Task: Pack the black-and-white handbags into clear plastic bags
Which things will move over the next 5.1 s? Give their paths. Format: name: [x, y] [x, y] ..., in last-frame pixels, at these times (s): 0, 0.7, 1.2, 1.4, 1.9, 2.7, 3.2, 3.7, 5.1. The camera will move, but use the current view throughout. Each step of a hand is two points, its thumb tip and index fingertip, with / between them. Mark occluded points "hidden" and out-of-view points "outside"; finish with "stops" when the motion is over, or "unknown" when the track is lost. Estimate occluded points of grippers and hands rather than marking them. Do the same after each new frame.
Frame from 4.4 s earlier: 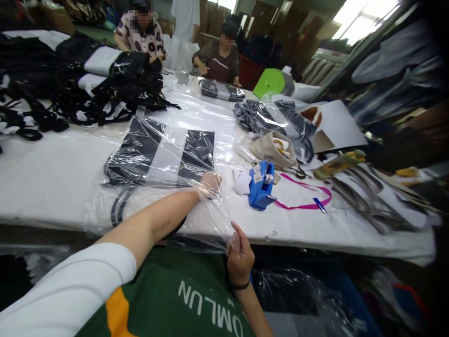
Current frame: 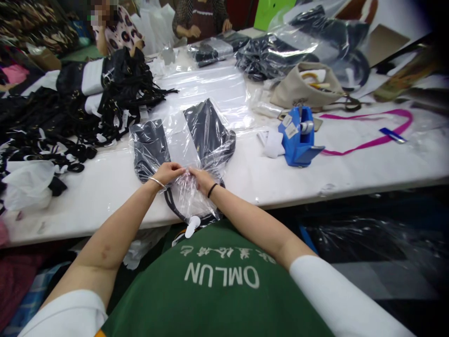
right hand: [187, 167]/[188, 174] [190, 175]/[186, 178] [195, 167]/[187, 175] [194, 165]/[190, 174] [198, 212]/[195, 211] [196, 167]/[192, 160] [199, 167]/[196, 162] [326, 135]/[321, 140] [314, 125]/[323, 114]

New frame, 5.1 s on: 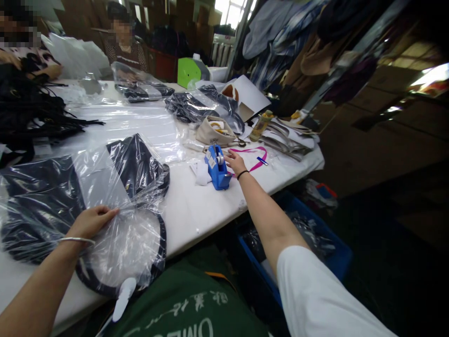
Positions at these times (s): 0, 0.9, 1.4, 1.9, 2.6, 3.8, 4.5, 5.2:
right hand: [224, 158]/[227, 150] [222, 158]/[223, 158] [232, 178]/[232, 178] [227, 166]/[225, 171] [219, 188]/[219, 192] [170, 195]/[176, 197] [232, 175]/[229, 181] [122, 214]/[132, 211]

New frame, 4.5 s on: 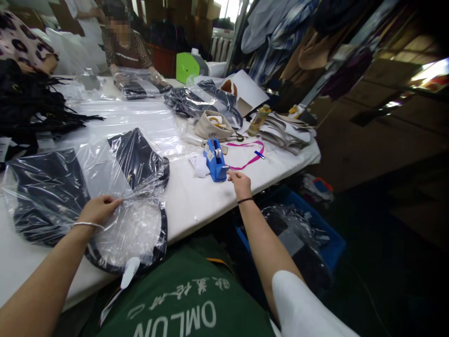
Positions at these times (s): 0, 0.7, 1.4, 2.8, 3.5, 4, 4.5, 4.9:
black-and-white handbag in clear plastic bag: [102, 182] [101, 186] [103, 185] [105, 184] [101, 180] [105, 186] [65, 206] [51, 217]
left hand: [121, 200]/[114, 208] [113, 205]/[111, 207] [115, 206]/[114, 207] [115, 211]/[123, 204] [115, 210]/[124, 203] [71, 216]/[69, 202] unknown
right hand: [228, 166]/[226, 172] [125, 201]/[134, 200] [115, 199]/[109, 195] [129, 184]/[116, 190] [109, 194]/[103, 183] [146, 164]/[148, 153] [121, 218]/[124, 212] [146, 207]/[151, 196]

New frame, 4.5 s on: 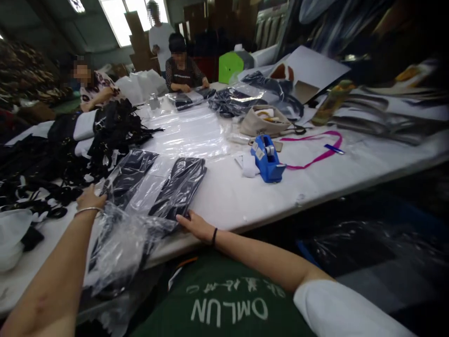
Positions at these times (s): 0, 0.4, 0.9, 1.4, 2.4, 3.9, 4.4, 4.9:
black-and-white handbag in clear plastic bag: [149, 195] [142, 201] [142, 203] [143, 205] [152, 196] [204, 183] [145, 213] [156, 209]
right hand: [182, 209]/[183, 205] [200, 202]/[203, 193] [197, 193]/[198, 192] [198, 193]/[201, 199] [286, 171]/[283, 174] [201, 197]/[200, 196] [201, 189]/[201, 194] [180, 174]/[184, 172]

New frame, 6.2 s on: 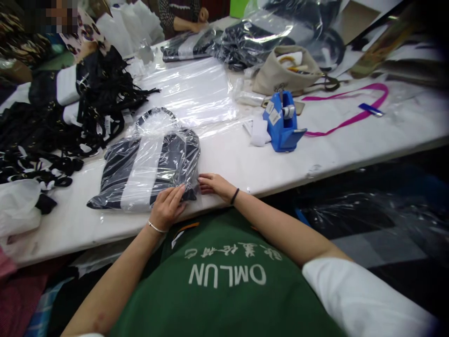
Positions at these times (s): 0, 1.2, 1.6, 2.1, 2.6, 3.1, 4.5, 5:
black-and-white handbag in clear plastic bag: [145, 170] [143, 172] [143, 172] [144, 172] [146, 172] [151, 174] [155, 174] [157, 174]
left hand: [186, 202]/[189, 186] [183, 191]/[186, 181] [178, 190]/[181, 179] [187, 195]/[193, 182] [194, 197]/[195, 180] [202, 203]/[210, 194] [205, 180]/[209, 171] [208, 190]/[214, 180]
right hand: [195, 180]/[195, 178] [186, 176]/[188, 180] [181, 175]/[182, 178] [190, 176]/[193, 177] [192, 164]/[198, 170] [272, 136]/[271, 140] [210, 182]/[210, 180] [211, 179]/[214, 180]

